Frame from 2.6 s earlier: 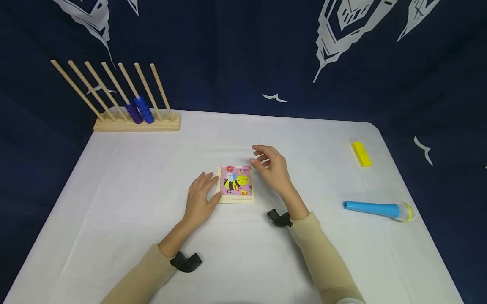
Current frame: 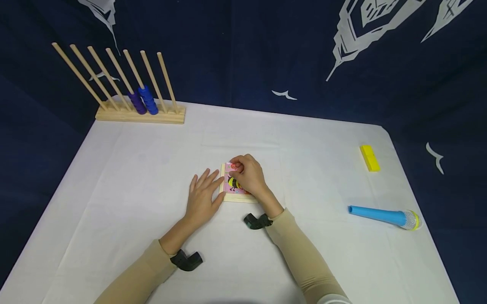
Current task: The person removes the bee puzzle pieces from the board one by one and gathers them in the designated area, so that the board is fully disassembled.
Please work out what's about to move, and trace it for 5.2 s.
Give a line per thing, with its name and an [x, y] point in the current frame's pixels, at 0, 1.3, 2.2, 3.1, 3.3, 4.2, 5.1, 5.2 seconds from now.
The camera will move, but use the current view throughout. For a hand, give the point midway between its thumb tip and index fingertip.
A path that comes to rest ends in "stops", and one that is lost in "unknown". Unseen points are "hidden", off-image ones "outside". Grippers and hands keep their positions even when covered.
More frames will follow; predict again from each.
pink corner puzzle piece with red mark: [231, 167] [261, 155] [275, 164] stops
right hand: [236, 168] [267, 152] [282, 162] [284, 161] [276, 161] [246, 165] [246, 169] [247, 169]

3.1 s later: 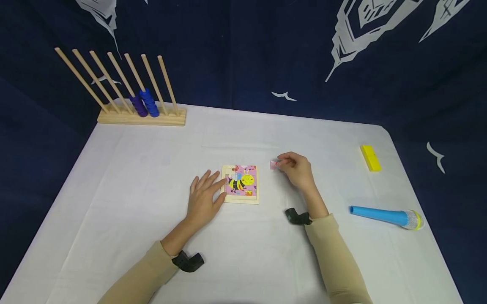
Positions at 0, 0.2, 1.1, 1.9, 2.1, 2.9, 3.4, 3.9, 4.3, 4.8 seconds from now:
pink edge puzzle piece with wing tip: [240, 170] [240, 170] [240, 170] [240, 170] [240, 170] [240, 170] [240, 169] [257, 158] [288, 161] [288, 166]
right hand: [284, 162] [276, 162] [247, 166] [247, 170] [247, 170] [247, 171] [247, 169] [268, 155] [297, 158] [297, 163]

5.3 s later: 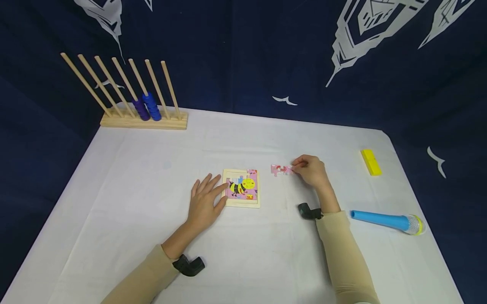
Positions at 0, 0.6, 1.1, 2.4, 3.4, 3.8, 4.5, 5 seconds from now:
pink corner puzzle piece with antennae: [252, 173] [252, 173] [252, 173] [253, 173] [253, 174] [252, 172] [275, 167] [311, 163]
right hand: [299, 166] [300, 161] [272, 162] [256, 172] [256, 174] [256, 173] [281, 166] [316, 162]

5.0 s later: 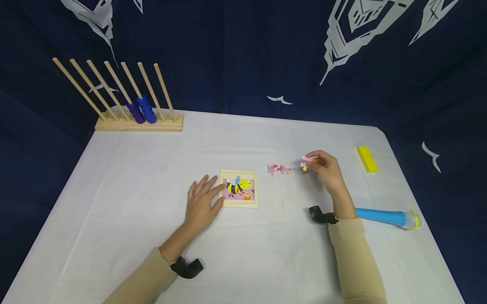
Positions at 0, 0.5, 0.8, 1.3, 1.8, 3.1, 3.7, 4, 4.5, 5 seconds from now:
pink corner puzzle piece with antennae: [306, 162] [299, 170] stops
right hand: [311, 160] [304, 167] [304, 168] [310, 165] [299, 161] [235, 180] [234, 183] stops

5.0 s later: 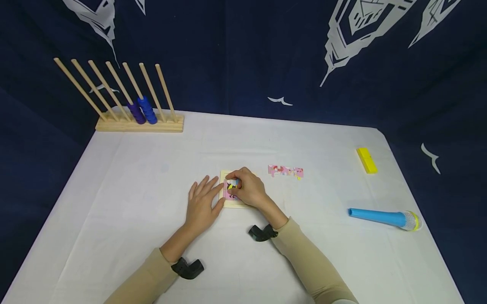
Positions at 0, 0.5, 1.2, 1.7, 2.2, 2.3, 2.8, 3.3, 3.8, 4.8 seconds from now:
pink puzzle piece with bee tail: [230, 185] [230, 185] [230, 185] [233, 180] [257, 176] [264, 176] [277, 181] [274, 182] [274, 182] hidden
right hand: [233, 185] [233, 186] [234, 184] [239, 175] [263, 173] [271, 172] [284, 177] [281, 179] [283, 182] [269, 171]

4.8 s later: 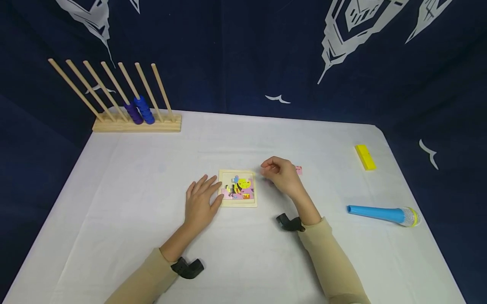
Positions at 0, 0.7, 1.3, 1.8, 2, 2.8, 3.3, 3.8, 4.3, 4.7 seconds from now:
puzzle piece with bee stripes and blue wing: [237, 183] [237, 183] [238, 184] [239, 183] [239, 183] [239, 183] [239, 182] [239, 178] [279, 173] [291, 179]
right hand: [267, 170] [243, 175] [241, 185] [242, 186] [242, 185] [242, 185] [242, 184] [244, 171] [286, 167] [299, 173]

